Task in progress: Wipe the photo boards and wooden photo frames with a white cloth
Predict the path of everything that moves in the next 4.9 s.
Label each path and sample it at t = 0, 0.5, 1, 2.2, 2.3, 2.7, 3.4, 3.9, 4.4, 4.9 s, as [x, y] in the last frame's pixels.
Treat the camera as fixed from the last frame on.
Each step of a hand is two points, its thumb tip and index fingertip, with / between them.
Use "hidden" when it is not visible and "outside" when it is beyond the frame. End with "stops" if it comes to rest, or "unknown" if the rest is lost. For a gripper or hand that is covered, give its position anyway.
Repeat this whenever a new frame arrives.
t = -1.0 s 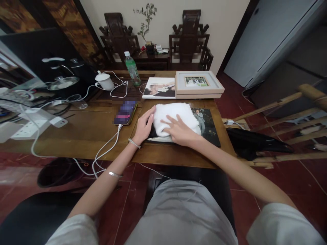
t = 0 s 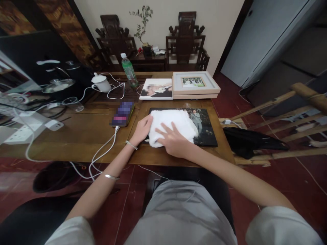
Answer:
white cloth: [173, 127] [187, 123] [171, 134] [196, 121] [199, 117] [196, 132] [194, 130] [192, 124] [188, 135] [188, 126]
left hand: [152, 116]/[156, 119] [156, 118]/[158, 114] [149, 115]/[154, 112] [157, 122]/[159, 118] stops
right hand: [168, 142]/[158, 141] [189, 137]/[176, 139] [176, 151]/[165, 156] [201, 137]/[188, 137] [201, 133]/[190, 133] [200, 150]/[188, 150] [196, 149]/[184, 150] [194, 141]/[183, 142] [192, 156]/[180, 157] [192, 145]/[180, 147]

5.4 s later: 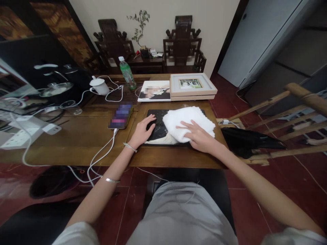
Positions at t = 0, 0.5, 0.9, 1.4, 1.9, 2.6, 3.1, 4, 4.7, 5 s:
white cloth: [189, 123] [184, 130] [184, 130] [192, 118] [188, 130] [173, 135] [186, 111] [180, 108] [208, 115] [205, 141]
left hand: [156, 124]/[158, 120] [156, 124]/[158, 120] [156, 124]/[158, 120] [155, 124]/[157, 120] [156, 124]/[158, 120] [150, 118]/[154, 113] [152, 120]/[154, 114] [156, 123]/[157, 118] stops
right hand: [194, 139]/[182, 141] [188, 149]/[176, 150] [190, 148]/[177, 150] [194, 134]/[182, 134] [198, 147]/[185, 150] [182, 152]/[169, 157] [182, 123]/[172, 120] [175, 117]/[166, 113] [208, 129]/[196, 126] [213, 163]/[198, 163]

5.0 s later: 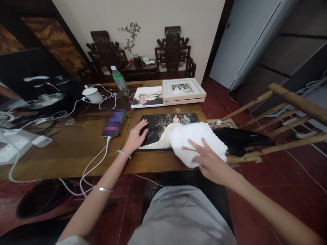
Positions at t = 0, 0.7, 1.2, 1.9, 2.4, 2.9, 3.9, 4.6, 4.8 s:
white cloth: [197, 142] [197, 126] [192, 117] [191, 134] [193, 118] [190, 129] [192, 119] [188, 124] [190, 116]
right hand: [206, 164]/[192, 165] [197, 142]/[186, 140] [191, 129]/[181, 126] [195, 152]/[182, 152] [191, 131]/[180, 127] [192, 145]/[180, 145] [191, 134]/[180, 130] [191, 139]/[179, 138] [190, 129]/[179, 124]

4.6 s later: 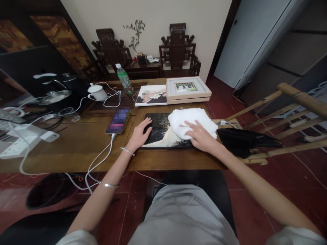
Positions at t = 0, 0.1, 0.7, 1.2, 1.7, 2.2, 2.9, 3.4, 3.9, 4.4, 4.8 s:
white cloth: [192, 123] [194, 116] [193, 134] [196, 121] [198, 116] [200, 128] [200, 124] [198, 120] [202, 138] [189, 113] [178, 132]
right hand: [195, 138]/[183, 138] [194, 128]/[182, 123] [197, 152]/[184, 152] [197, 135]/[184, 132] [198, 129]/[186, 124] [205, 145]/[195, 147] [202, 140]/[192, 139] [200, 135]/[189, 133] [208, 156]/[198, 159] [185, 124]/[177, 123] [181, 147]/[168, 146]

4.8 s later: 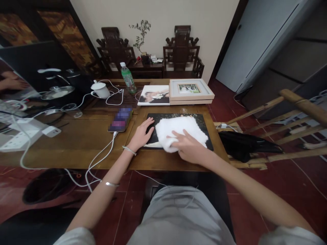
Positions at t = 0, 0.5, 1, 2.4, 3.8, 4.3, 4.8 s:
white cloth: [180, 133] [179, 122] [192, 114] [193, 111] [190, 139] [206, 123] [199, 118]
right hand: [183, 148]/[170, 147] [176, 137]/[165, 133] [188, 125]/[179, 121] [191, 117]/[183, 116] [197, 158]/[182, 157] [204, 137]/[193, 132] [197, 130]/[187, 125]

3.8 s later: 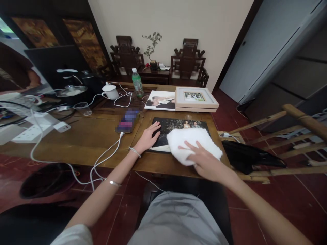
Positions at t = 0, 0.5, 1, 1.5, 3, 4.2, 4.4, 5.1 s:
white cloth: [193, 145] [210, 130] [203, 125] [199, 138] [206, 123] [182, 128] [178, 143] [177, 129]
left hand: [161, 131]/[162, 126] [161, 131]/[163, 126] [161, 131]/[162, 126] [161, 131]/[163, 126] [161, 131]/[162, 126] [157, 126]/[159, 119] [157, 126]/[159, 119] [155, 125]/[159, 119]
right hand: [200, 164]/[184, 162] [207, 144]/[196, 138] [200, 137]/[190, 131] [196, 156]/[184, 150] [199, 134]/[191, 127] [180, 143]/[169, 139] [186, 161]/[171, 163] [175, 144]/[164, 140]

